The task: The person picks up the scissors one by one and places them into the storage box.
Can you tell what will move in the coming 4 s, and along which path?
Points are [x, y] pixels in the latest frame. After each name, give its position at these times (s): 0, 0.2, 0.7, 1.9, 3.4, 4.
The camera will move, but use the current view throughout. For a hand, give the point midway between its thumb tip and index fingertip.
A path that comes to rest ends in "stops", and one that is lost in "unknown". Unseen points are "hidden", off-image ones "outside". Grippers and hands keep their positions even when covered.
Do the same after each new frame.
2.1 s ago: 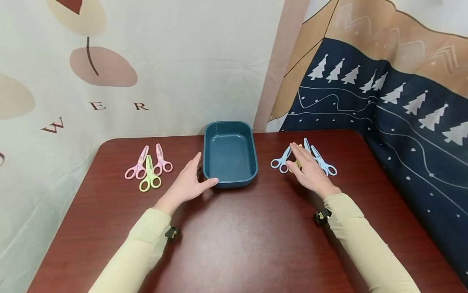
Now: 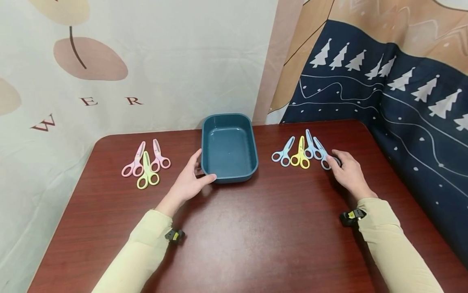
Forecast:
light blue scissors: [322, 152] [323, 153] [324, 153] [325, 153] [330, 150] [333, 149]

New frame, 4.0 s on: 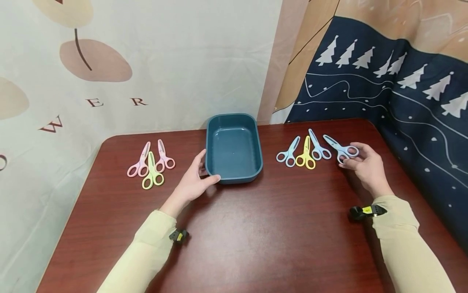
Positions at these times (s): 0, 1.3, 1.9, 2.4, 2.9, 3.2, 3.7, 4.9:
light blue scissors: [339, 149] [322, 144] [314, 142] [309, 141] [303, 142] [299, 141] [291, 141] [271, 143]
right hand: [340, 153] [323, 148] [315, 147] [311, 145] [305, 146] [301, 145] [292, 144] [274, 146]

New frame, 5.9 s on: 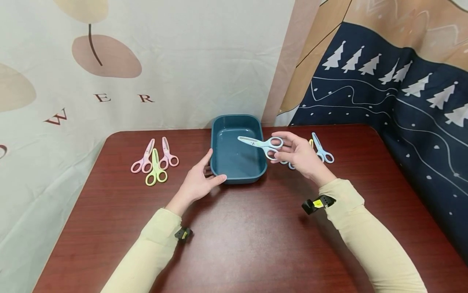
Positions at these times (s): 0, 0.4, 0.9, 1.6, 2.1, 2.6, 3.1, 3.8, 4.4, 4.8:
light blue scissors: [262, 145] [256, 148] [249, 152] [244, 157] [240, 163] [239, 166] [238, 169] [238, 172] [240, 168] [240, 168]
right hand: [266, 145] [261, 147] [255, 150] [249, 154] [244, 159] [241, 162] [241, 162] [241, 164] [239, 156] [239, 155]

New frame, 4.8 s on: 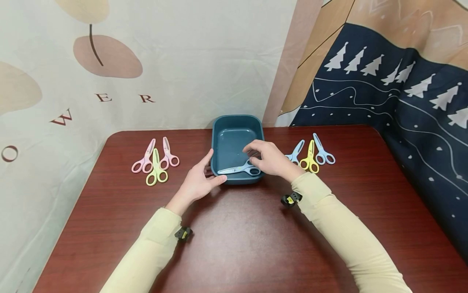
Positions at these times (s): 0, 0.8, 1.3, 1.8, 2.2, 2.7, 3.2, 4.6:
right hand: [240, 156] [247, 156] [254, 154] [262, 153] [270, 153] [280, 153] [292, 152] [317, 152]

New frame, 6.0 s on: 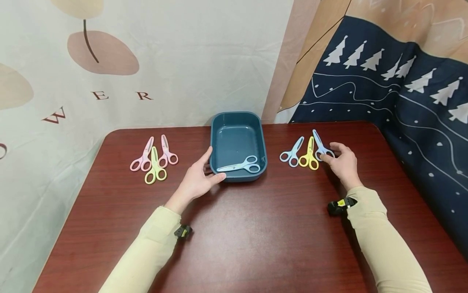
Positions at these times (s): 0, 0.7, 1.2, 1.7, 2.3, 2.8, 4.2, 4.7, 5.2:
light blue scissors: [320, 146] [321, 145] [322, 145] [323, 146] [323, 145] [324, 144] [327, 142] [321, 140] [315, 138]
right hand: [321, 149] [319, 151] [318, 152] [319, 150] [322, 149] [326, 148] [328, 144] [324, 141] [317, 139]

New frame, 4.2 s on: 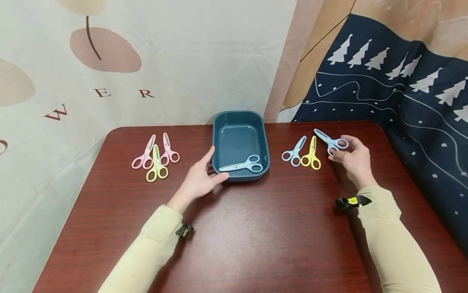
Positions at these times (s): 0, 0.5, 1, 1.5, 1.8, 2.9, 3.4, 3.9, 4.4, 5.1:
light blue scissors: [330, 142] [325, 139] [319, 137] [316, 135] [317, 135] [308, 135] [299, 136] [293, 135] [286, 136] [277, 138]
right hand: [331, 144] [327, 141] [320, 138] [318, 137] [319, 137] [310, 137] [303, 136] [297, 137] [292, 136] [283, 136]

